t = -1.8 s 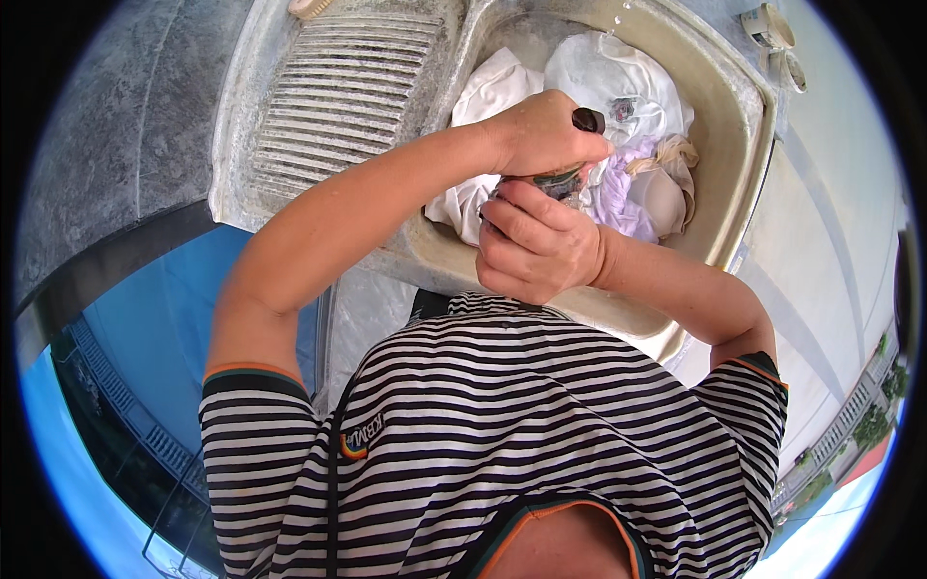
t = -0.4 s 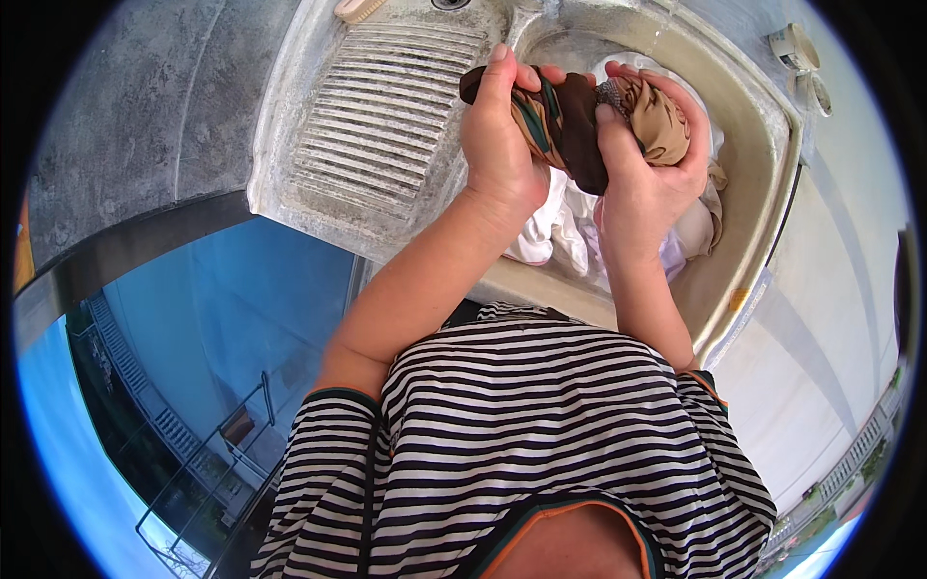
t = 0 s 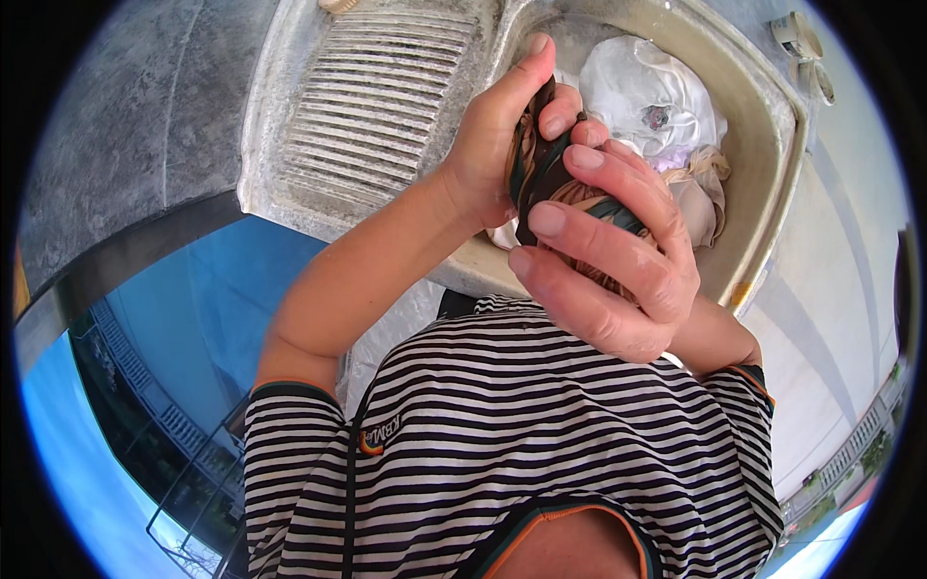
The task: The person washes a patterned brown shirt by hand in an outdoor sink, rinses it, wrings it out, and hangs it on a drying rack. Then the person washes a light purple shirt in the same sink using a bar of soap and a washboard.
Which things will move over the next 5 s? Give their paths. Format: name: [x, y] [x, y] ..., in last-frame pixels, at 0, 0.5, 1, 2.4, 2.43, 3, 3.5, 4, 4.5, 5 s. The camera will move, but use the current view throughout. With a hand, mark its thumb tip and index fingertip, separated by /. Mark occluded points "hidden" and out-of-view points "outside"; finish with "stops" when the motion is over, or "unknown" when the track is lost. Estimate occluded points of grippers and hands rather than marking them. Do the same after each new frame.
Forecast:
brown patterned shirt: [558, 177] [544, 189] [525, 193] [503, 244] [496, 243] [343, 247] [348, 265] [390, 413] [420, 531] [455, 577]
left hand: [527, 34]/[537, 124] [616, 115]/[562, 143] [568, 141]/[543, 165] [558, 167]/[524, 207] [554, 167]/[519, 207] [352, 166]/[341, 212] [336, 203]/[346, 237] [343, 420]/[370, 418] [430, 540]/[427, 524] outside
right hand: [543, 244]/[537, 248] [490, 264]/[497, 254] [479, 259]/[481, 236] [455, 293]/[462, 279] [451, 292]/[458, 279] [334, 297]/[332, 285] [354, 324]/[346, 311] [367, 394]/[359, 383] [395, 542]/[390, 534] [413, 577]/[412, 566]

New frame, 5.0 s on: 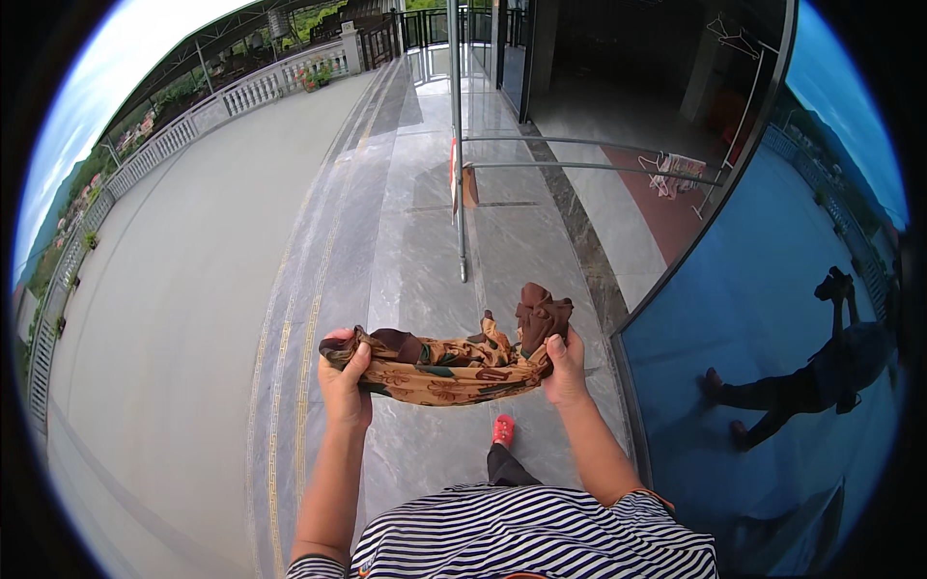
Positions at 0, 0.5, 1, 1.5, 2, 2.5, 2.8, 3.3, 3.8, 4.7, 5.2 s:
brown patterned shirt: [449, 369] [470, 249] [397, 234] [369, 208] [365, 154] [341, 138] [391, 122] [428, 97] [445, 84] [503, 76] [536, 95]
left hand: [362, 349]/[346, 336] [323, 239]/[312, 237] [387, 222]/[379, 219] [339, 214]/[335, 212] [365, 135]/[363, 135] [337, 94]/[339, 93] [378, 127]/[380, 122] [414, 97]/[418, 98] [433, 91]/[436, 90] [501, 66]/[505, 64] [538, 90]/[539, 90]
right hand: [556, 337]/[539, 313] [577, 207]/[565, 210] [388, 205]/[395, 199] [402, 155]/[405, 156] [416, 150]/[415, 148] [399, 167]/[392, 175] [395, 112]/[397, 113] [442, 84]/[443, 85] [459, 68]/[464, 65] [530, 87]/[532, 85] [556, 100]/[559, 100]

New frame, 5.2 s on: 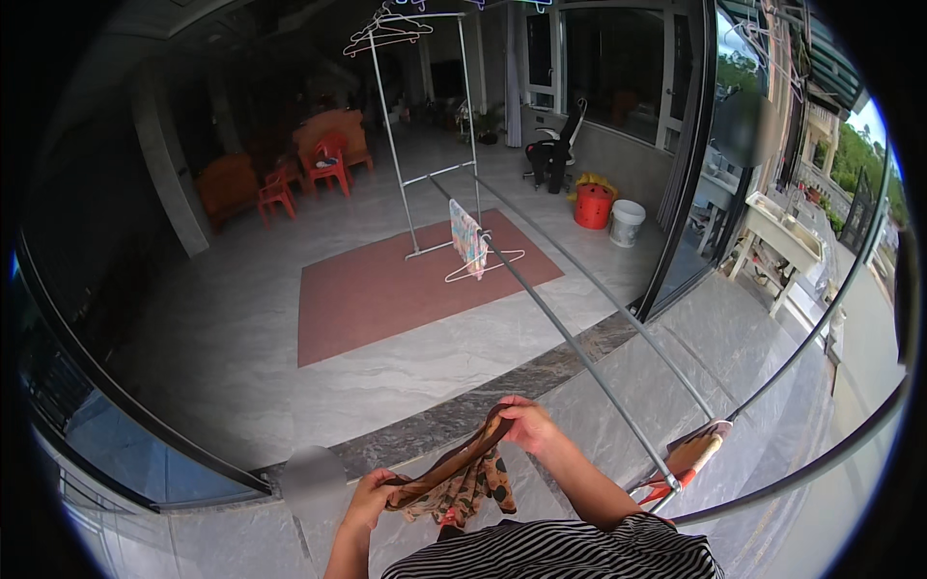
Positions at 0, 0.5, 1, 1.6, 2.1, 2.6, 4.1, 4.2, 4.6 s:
brown patterned shirt: [455, 479] [443, 397] [427, 402] [409, 408] [437, 414] [399, 410] [405, 388] [407, 386] [437, 389]
pink clothes hanger: hidden hidden hidden outside [710, 191] [534, 337] [413, 373] [419, 367] [443, 360]
left hand: [394, 483]/[395, 480] [366, 362]/[370, 363] [384, 375]/[377, 395] [391, 378]/[383, 395] [412, 378]/[411, 381] [397, 346]/[396, 351] [359, 310]/[363, 310] [355, 315]/[358, 314] [363, 349]/[360, 344]
right hand: [499, 411]/[496, 404] [495, 335]/[494, 315] unknown

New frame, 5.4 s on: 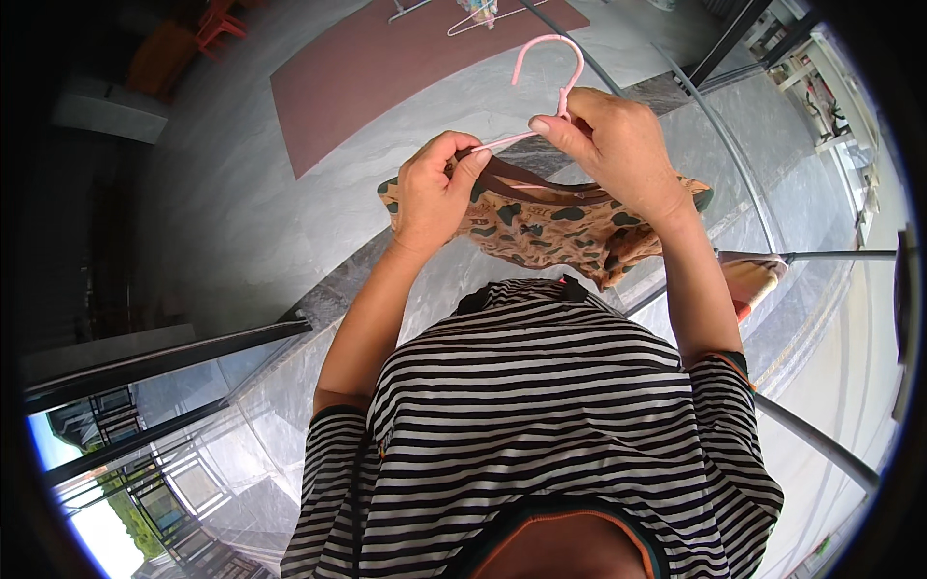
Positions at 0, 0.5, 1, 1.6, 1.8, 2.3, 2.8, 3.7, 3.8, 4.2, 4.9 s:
brown patterned shirt: [547, 224] [526, 181] hidden hidden hidden hidden hidden hidden hidden hidden hidden
pink clothes hanger: [543, 145] outside hidden hidden hidden hidden hidden hidden hidden hidden hidden
left hand: [484, 153]/[475, 149] [407, 6]/outside [582, 112]/[495, 9] unknown
right hand: [544, 122]/[579, 124] [754, 103]/[781, 113] unknown

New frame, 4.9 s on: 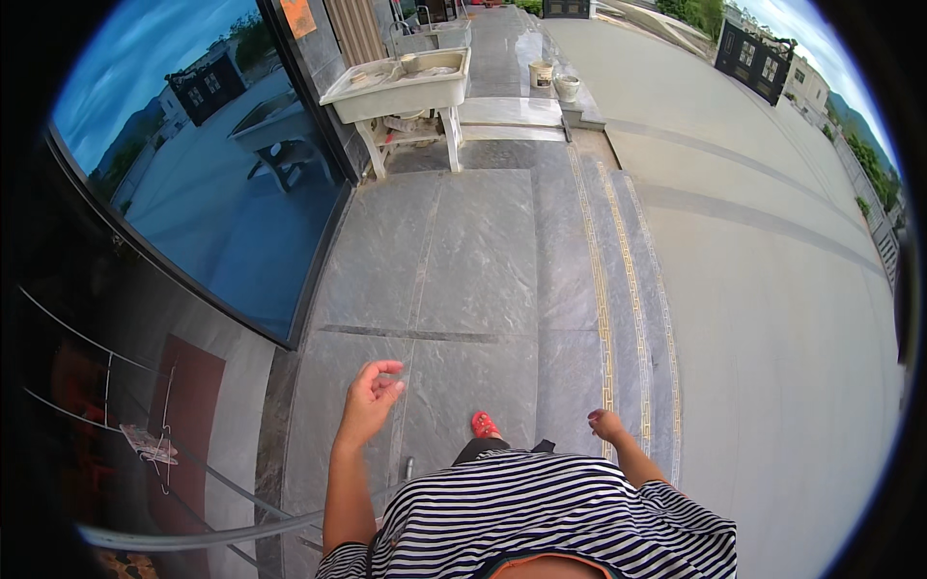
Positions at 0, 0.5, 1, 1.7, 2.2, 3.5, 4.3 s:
light purple shirt: hidden hidden [424, 75] [424, 75] [424, 75] [424, 75] [404, 58]
pale pinkish-white garment: hidden hidden [390, 78] [390, 78] [390, 78] [410, 87] [402, 87]
left hand: [394, 384]/[392, 368] [402, 181]/[405, 179] [359, 148]/[358, 148] [345, 103]/[347, 103] [356, 86]/[357, 88] [356, 84]/[357, 86] [378, 75]/[380, 77]
right hand: [584, 424]/[584, 423] [583, 384]/[585, 389] [455, 185]/[455, 187] [418, 89]/[418, 89] [391, 101]/[388, 93] [413, 102]/[415, 103] [395, 53]/[398, 56]

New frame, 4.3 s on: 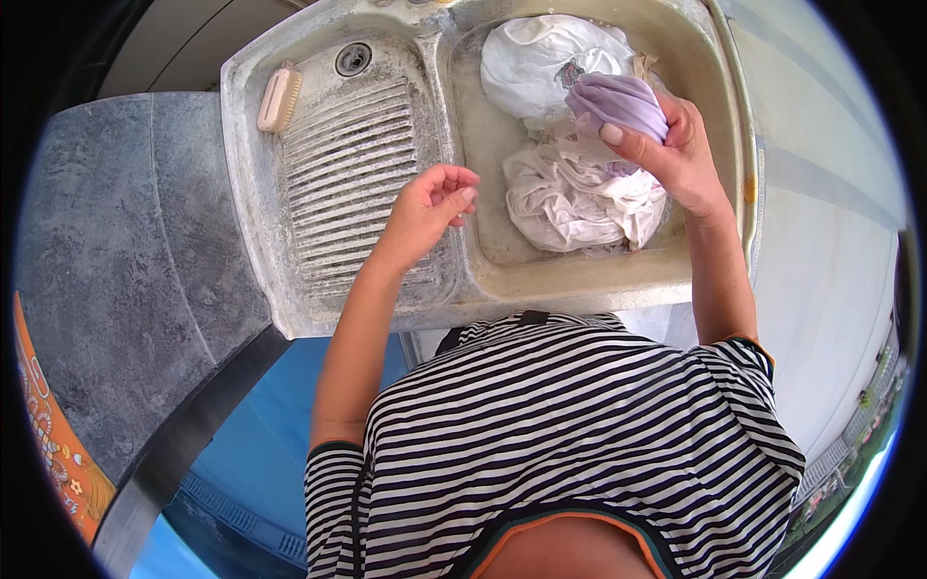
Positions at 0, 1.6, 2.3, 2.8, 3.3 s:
light purple shirt: [617, 107] outside [393, 186] [391, 165] [495, 129]
left hand: [472, 190]/[475, 178] [396, 131]/[400, 123] [381, 196]/[381, 202] [356, 135]/[364, 150] [363, 180]/[356, 181]

